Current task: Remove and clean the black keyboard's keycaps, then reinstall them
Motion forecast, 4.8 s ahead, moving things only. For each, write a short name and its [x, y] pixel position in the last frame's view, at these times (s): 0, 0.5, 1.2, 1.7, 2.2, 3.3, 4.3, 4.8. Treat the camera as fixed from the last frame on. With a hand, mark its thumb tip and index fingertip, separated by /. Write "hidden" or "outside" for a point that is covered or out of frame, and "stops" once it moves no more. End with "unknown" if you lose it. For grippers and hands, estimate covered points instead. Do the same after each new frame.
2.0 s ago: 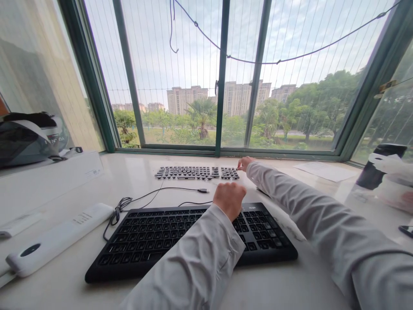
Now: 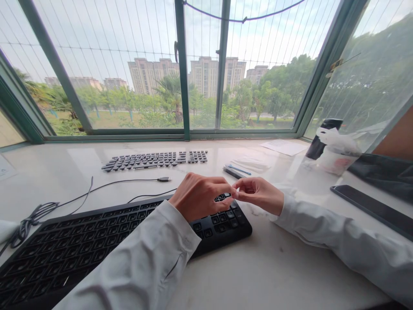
small black keycap: [232, 191] [234, 189] [223, 199] [222, 197] [222, 197] [221, 198] [222, 201] [223, 202]
left hand: [229, 196]/[234, 195] [230, 196]/[233, 191] [215, 183]/[213, 185] [215, 183]/[212, 185] [215, 182]/[213, 185] [215, 181]/[214, 185] [214, 183]/[212, 186] [214, 181]/[208, 188]
right hand: [231, 196]/[231, 195] [230, 194]/[230, 192] [227, 208]/[224, 199] [225, 205]/[221, 197] [225, 200]/[222, 199] [224, 200]/[221, 202] [224, 201]/[220, 201] [224, 204]/[219, 200]

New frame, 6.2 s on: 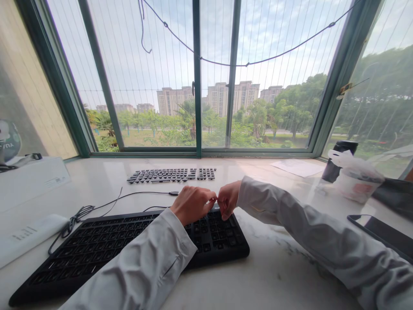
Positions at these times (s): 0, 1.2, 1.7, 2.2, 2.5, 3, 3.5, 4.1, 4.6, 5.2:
left hand: [214, 199]/[213, 203] [214, 200]/[215, 203] [214, 200]/[214, 203] [213, 200]/[213, 203] [212, 200]/[213, 203] [211, 200]/[213, 202] [212, 200]/[213, 203] [212, 199]/[214, 202] [211, 198]/[209, 201] [207, 193]/[206, 196]

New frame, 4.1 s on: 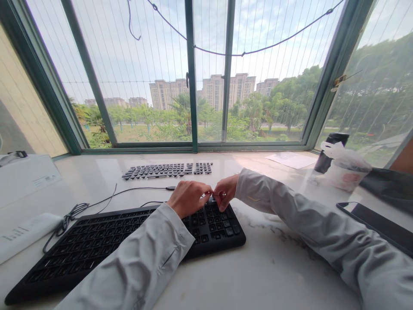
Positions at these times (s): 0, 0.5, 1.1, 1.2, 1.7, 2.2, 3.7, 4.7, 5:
left hand: [209, 193]/[211, 196] [208, 192]/[207, 195] [204, 187]/[203, 190] stops

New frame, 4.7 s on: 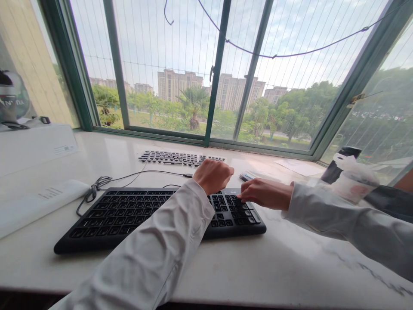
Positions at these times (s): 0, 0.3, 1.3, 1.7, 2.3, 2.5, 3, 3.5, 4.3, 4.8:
right hand: [242, 201]/[241, 204] [243, 200]/[242, 204] [243, 201]/[243, 204] [243, 202]/[241, 201] [243, 206]/[240, 199] [243, 204]/[238, 198] [243, 202]/[239, 200] [241, 203]/[239, 199] [242, 205]/[243, 196] [243, 206]/[241, 196]

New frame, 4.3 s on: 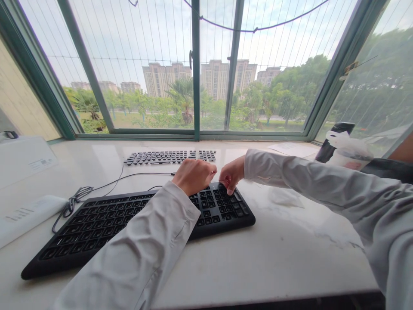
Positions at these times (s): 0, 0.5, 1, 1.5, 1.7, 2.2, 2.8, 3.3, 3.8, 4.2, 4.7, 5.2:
small black keycap: hidden hidden hidden [218, 152] [215, 152] [218, 145] [224, 161] [230, 189] stops
left hand: [213, 172]/[213, 175] [214, 172]/[212, 175] [215, 172]/[213, 174] [208, 170]/[205, 175] stops
right hand: [231, 198]/[231, 189] [232, 198]/[230, 189] [228, 181]/[231, 174] [217, 152]/[218, 150] [214, 152]/[215, 150] [216, 146]/[218, 144] [225, 164]/[223, 162] [230, 191]/[226, 188] stops

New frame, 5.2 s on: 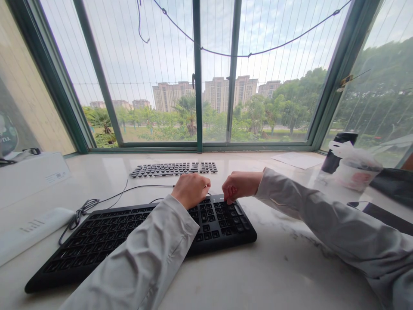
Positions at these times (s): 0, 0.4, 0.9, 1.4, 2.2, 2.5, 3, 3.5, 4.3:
right hand: [229, 204]/[226, 203] [228, 206]/[226, 201] [227, 204]/[227, 200] [227, 204]/[230, 199] [227, 206]/[231, 198] [224, 200]/[227, 195] [217, 172]/[216, 170] [216, 172]/[215, 170] [227, 177]/[226, 175]

